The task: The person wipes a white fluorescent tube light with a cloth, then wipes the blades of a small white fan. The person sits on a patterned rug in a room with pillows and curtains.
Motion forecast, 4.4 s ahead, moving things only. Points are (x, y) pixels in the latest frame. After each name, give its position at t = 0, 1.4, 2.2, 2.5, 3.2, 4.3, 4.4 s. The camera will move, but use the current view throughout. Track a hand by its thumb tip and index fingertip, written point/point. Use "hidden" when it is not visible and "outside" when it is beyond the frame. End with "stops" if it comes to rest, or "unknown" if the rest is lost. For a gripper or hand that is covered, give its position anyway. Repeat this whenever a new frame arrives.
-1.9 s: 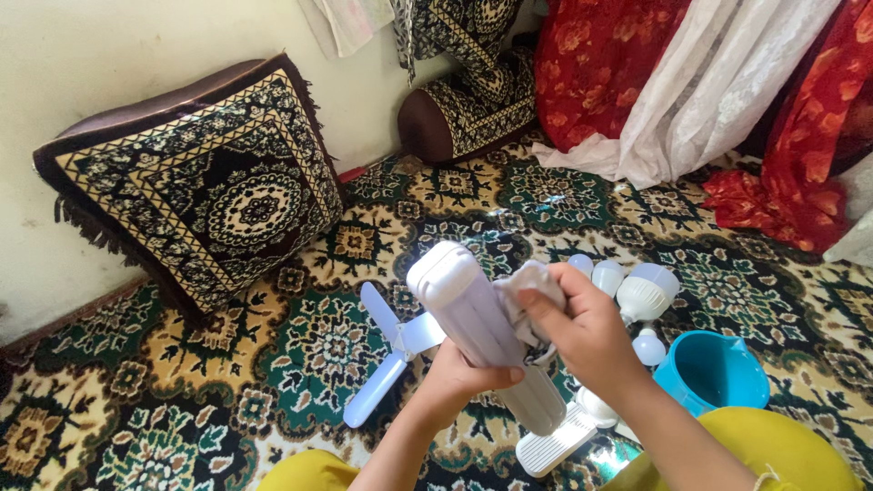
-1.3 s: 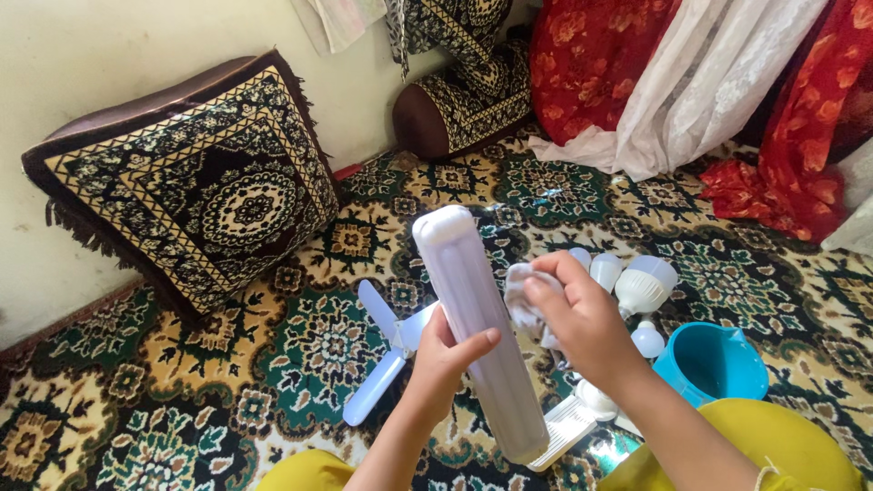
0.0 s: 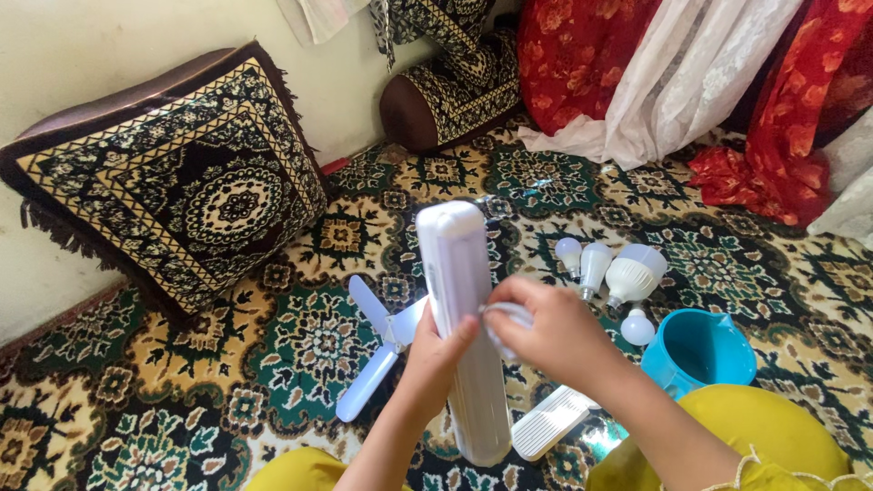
white tube light: (465, 333) (462, 339) (441, 328) (484, 350) (425, 319) (363, 289) (353, 289)
white wiping cloth: (505, 323) (479, 322) (460, 332) (493, 279) (450, 338) (454, 358) (454, 360)
left hand: (473, 318)/(467, 288) (421, 297)/(461, 295) (392, 293)/(450, 292) (458, 308)/(486, 307) (375, 288)/(434, 284) (307, 283)/(373, 263) (284, 284)/(364, 260)
right hand: (489, 318)/(491, 308) (474, 315)/(465, 300) (469, 341)/(460, 328) (500, 276)/(488, 264) (473, 378)/(447, 338) (477, 397)/(436, 356) (481, 400)/(437, 361)

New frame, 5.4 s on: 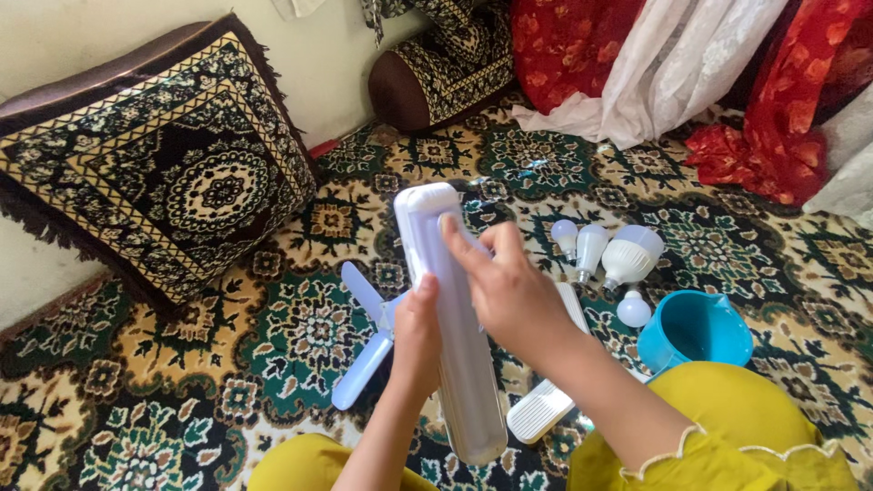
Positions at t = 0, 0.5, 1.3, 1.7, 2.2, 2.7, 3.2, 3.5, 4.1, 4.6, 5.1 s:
white tube light: (454, 323) (364, 286) (470, 337) (444, 312) (458, 321) (459, 322) (460, 330) (463, 333) (464, 331) (465, 325) (476, 328)
white wiping cloth: (472, 241) (458, 358) (482, 269) (532, 279) (501, 259) (503, 264) (473, 262) (467, 264) (509, 265) (496, 306) (511, 284)
left hand: (425, 279)/(456, 287) (298, 269)/(361, 247) (435, 292)/(468, 299) (415, 279)/(427, 267) (433, 293)/(463, 285) (442, 290)/(458, 285) (454, 290)/(462, 293) (458, 292)/(464, 289) (460, 294)/(464, 302) (439, 288)/(463, 296) (457, 296)/(473, 292)
right hand: (470, 271)/(445, 221) (482, 401)/(438, 358) (479, 252)/(454, 216) (537, 227)/(510, 224) (490, 255)/(501, 227) (492, 260)/(496, 236) (473, 283)/(465, 261) (472, 277)/(467, 254) (496, 259)/(503, 248) (481, 302)/(485, 295) (500, 250)/(514, 245)

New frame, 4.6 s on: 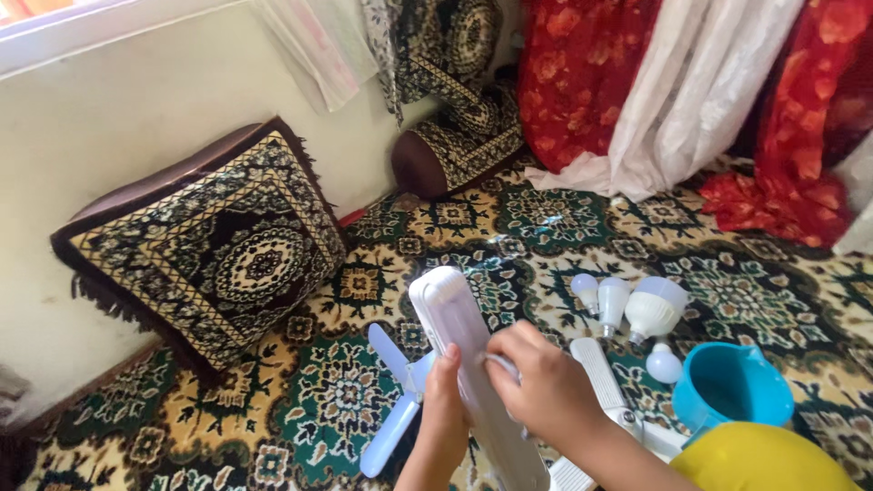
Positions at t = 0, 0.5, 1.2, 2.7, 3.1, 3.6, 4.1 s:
white tube light: (477, 385) (487, 387) (480, 388) (478, 395) (477, 395) (474, 402) (463, 388)
white wiping cloth: (503, 367) (516, 347) (507, 327) (523, 343) (496, 327) (475, 347) (465, 322)
left hand: (450, 348)/(475, 354) (468, 356)/(484, 350) (461, 346)/(475, 349) (450, 352)/(484, 363) (453, 354)/(475, 358) (463, 357)/(480, 354) (436, 345)/(460, 337)
right hand: (490, 364)/(493, 356) (504, 314)/(517, 309) (506, 329)/(491, 297) (511, 311)/(511, 294) (488, 338)/(494, 323) (475, 369)/(467, 341) (476, 365)/(453, 322)

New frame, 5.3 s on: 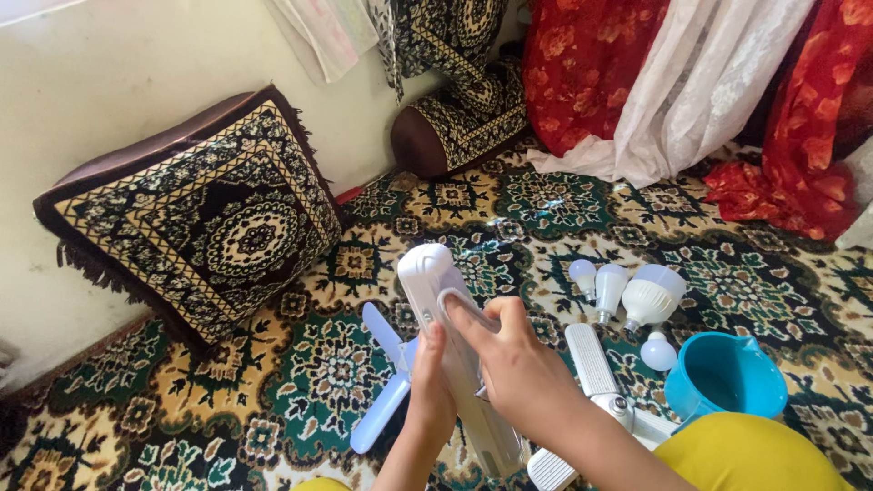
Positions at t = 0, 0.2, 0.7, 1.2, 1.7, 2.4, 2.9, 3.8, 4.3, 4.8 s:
white tube light: (462, 360) (425, 341) (349, 340) (378, 339) (386, 334) (474, 367) (473, 365) (476, 367) (480, 366) (476, 373)
white wiping cloth: (468, 308) (456, 345) (517, 361) (472, 368) (460, 376) (473, 306) (482, 297) (491, 308) (529, 336) (519, 352)
left hand: (431, 326)/(450, 305) (385, 314)/(420, 300) (280, 347)/(309, 316) (314, 330)/(341, 305) (329, 329)/(352, 309) (441, 334)/(476, 318) (464, 334)/(480, 326) (492, 347)/(489, 334) (487, 356)/(488, 336) (463, 333)/(466, 318)
right hand: (484, 358)/(448, 299) (486, 388)/(442, 340) (528, 368)/(512, 353) (509, 399)/(449, 366) (498, 406)/(437, 374) (488, 360)/(453, 300) (509, 336)/(478, 292) (508, 350)/(494, 302) (512, 313)/(512, 293) (515, 314)/(497, 307)

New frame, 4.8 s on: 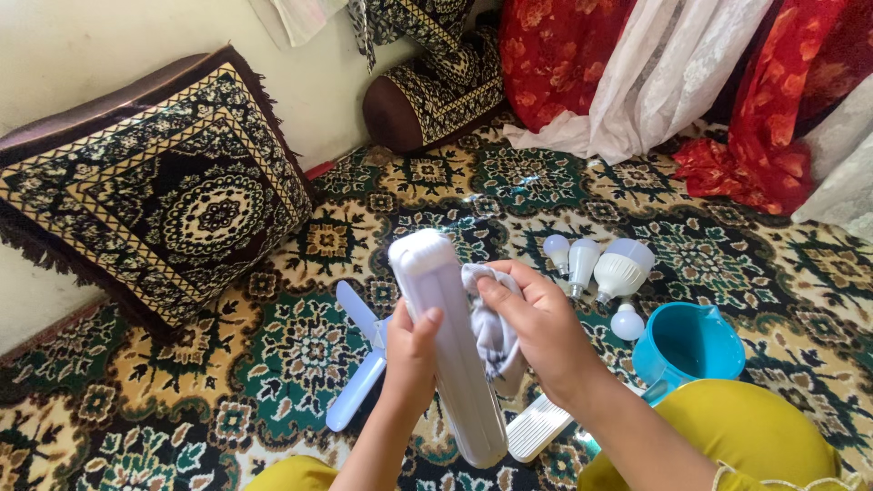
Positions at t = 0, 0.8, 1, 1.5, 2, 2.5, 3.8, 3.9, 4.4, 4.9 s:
white tube light: (450, 348) (452, 346) (455, 349) (447, 350) (468, 357) (454, 358) stops
white wiping cloth: (494, 325) (493, 325) (497, 310) (476, 331) (508, 309) (485, 316) (501, 307) (501, 310) (503, 312) (486, 308)
left hand: (437, 307)/(440, 293) (451, 313)/(445, 289) (462, 318)/(451, 295) (441, 307)/(435, 290) (495, 345)/(470, 306) (472, 330)/(453, 297) (473, 323)/(450, 294) (474, 323)/(454, 294) (476, 324)/(455, 294) (478, 331)/(461, 296)
right hand: (489, 285)/(472, 279) (472, 304)/(478, 291) (477, 296)/(486, 287) (464, 324)/(477, 318) (491, 302)/(507, 296) (478, 322)/(477, 299) (504, 295)/(492, 282) (495, 291)/(493, 277) (484, 299)/(491, 288) (485, 311)/(487, 299)

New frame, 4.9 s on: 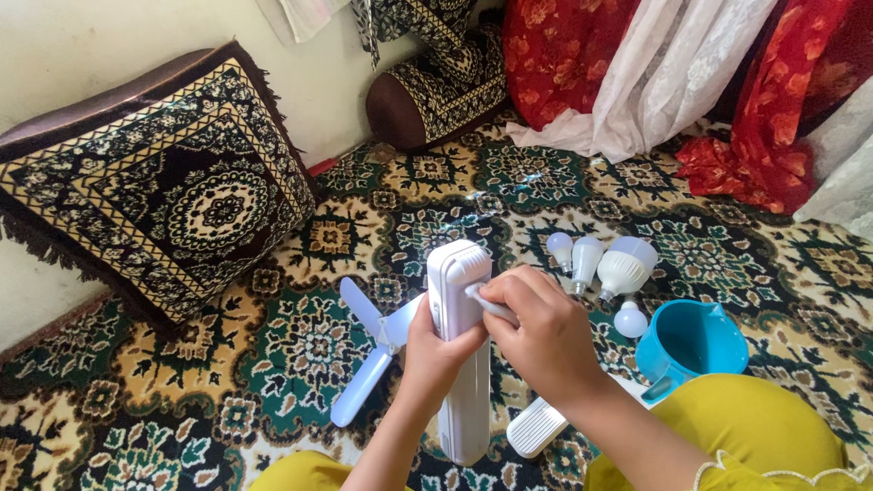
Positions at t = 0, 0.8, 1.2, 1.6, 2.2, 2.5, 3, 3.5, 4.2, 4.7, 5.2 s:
white tube light: (461, 352) (463, 350) (462, 347) (460, 348) (457, 329) (461, 334) (472, 346) (464, 342) (459, 343) (476, 357) (452, 345)
white wiping cloth: (491, 304) (480, 297) (505, 297) (488, 345) (511, 361) (509, 370) (509, 322) (511, 365) (506, 378) (514, 360) hidden
left hand: (482, 327)/(465, 292) (488, 325)/(464, 294) (480, 324)/(454, 286) (473, 320)/(454, 290) (461, 300)/(449, 278) (418, 298)/(448, 278) (462, 303)/(463, 292) (450, 301)/(450, 289) (436, 295)/(445, 291) (469, 310)/(465, 297) (437, 317)/(436, 306)
right hand: (491, 307)/(492, 295) (485, 326)/(465, 303) (499, 301)/(489, 274) (479, 322)/(474, 299) (505, 283)/(501, 281) (476, 314)/(481, 309) (490, 296)/(508, 283) (482, 319)/(498, 316) (482, 345)/(492, 335) (493, 307)/(506, 303) (473, 343)/(470, 337)

